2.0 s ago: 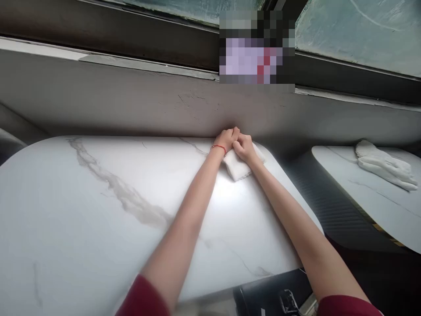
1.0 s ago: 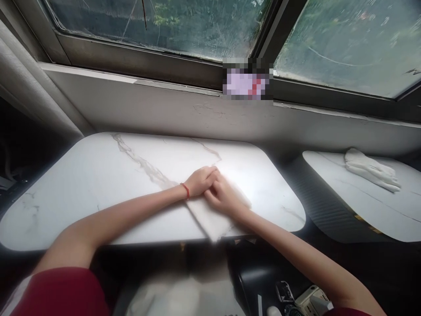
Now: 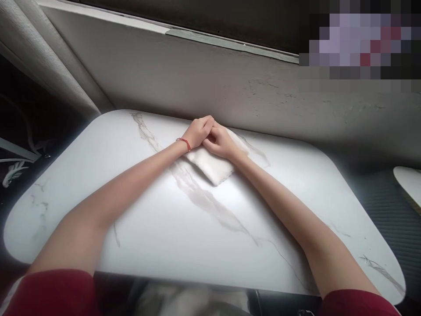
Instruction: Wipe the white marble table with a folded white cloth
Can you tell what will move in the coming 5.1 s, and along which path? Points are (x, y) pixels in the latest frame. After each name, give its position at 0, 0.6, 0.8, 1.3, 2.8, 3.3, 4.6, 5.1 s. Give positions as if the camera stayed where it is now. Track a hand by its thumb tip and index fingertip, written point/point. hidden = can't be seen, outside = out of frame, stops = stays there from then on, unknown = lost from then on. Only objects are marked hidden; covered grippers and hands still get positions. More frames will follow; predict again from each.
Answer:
folded white cloth: (216, 160) (214, 148) (211, 148) (206, 163) (93, 182) (133, 146) (202, 224) (230, 167)
left hand: (213, 118)/(207, 130) (206, 111)/(202, 123) (203, 111)/(199, 123) (197, 124)/(195, 137) (80, 134)/(92, 145) (129, 110)/(137, 120) (212, 186)/(216, 189) (239, 137)/(241, 144)
right hand: (204, 140)/(205, 141) (200, 131)/(201, 132) (197, 133)/(198, 132) (192, 148)/(193, 148) unknown

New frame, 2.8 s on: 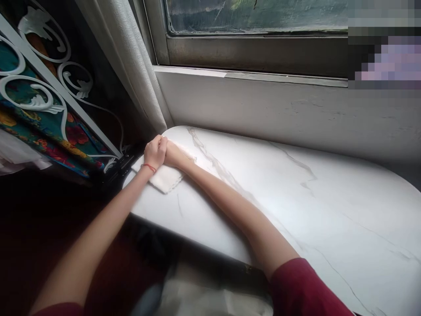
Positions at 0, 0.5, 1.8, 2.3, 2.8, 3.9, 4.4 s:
folded white cloth: (164, 170) (189, 149) (247, 212) (273, 173) (277, 159) (291, 224) (336, 224)
left hand: (164, 138)/(167, 146) (192, 123)/(195, 130) (258, 181)/(261, 185) (283, 146)/(285, 152) (287, 130)/(287, 138) (331, 213)/(308, 197) (346, 212)/(328, 199)

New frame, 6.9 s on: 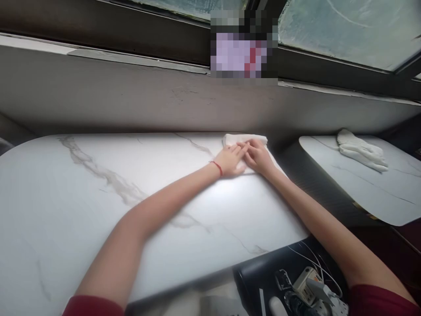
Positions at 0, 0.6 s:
folded white cloth: (249, 155) (201, 165)
left hand: (245, 167)/(248, 146) (192, 175)/(190, 166)
right hand: (245, 151)/(237, 146) (194, 161)/(191, 158)

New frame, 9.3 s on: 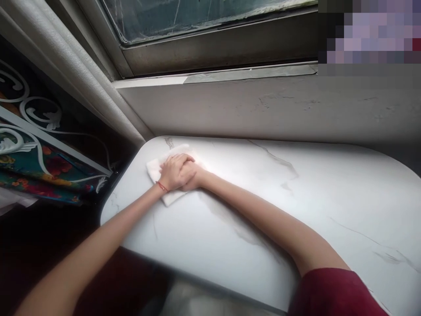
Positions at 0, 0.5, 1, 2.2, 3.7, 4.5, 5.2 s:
folded white cloth: (172, 174) (194, 152) (204, 194) (253, 149) (390, 292) (334, 162) (297, 230)

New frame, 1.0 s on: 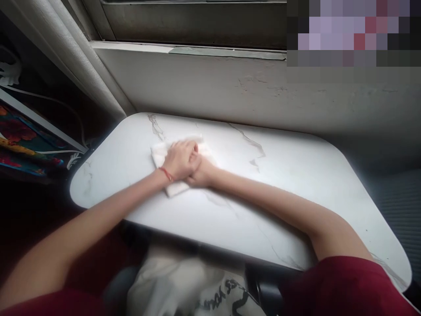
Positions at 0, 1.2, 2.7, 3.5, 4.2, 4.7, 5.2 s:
folded white cloth: (181, 166) (229, 131) (311, 233) (291, 145) (254, 192) (244, 182) (229, 140)
left hand: (198, 157)/(197, 156) (249, 117)/(247, 123) (383, 273)/(360, 247) (314, 137)/(315, 142) (278, 188)/(281, 194) (262, 178)/(263, 183) (242, 130)/(245, 136)
right hand: (180, 175)/(171, 167) (231, 134)/(224, 128) (320, 247)/(307, 233) (289, 149)/(283, 147) (248, 201)/(242, 196) (233, 190)/(230, 186) (225, 146)/(223, 146)

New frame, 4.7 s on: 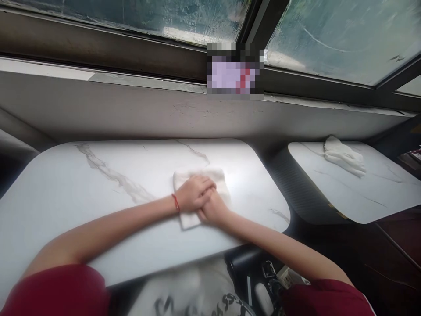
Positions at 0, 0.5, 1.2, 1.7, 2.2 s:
folded white cloth: (201, 197) (181, 160) (172, 151) (177, 163) (157, 244)
left hand: (212, 192)/(214, 193) (189, 152)/(192, 154) (178, 135)/(183, 137) (184, 156)/(189, 159) (168, 217)/(170, 221)
right hand: (194, 206)/(191, 202) (179, 167)/(177, 166) (172, 152)/(172, 152) (174, 171)/(171, 166) (148, 249)/(151, 238)

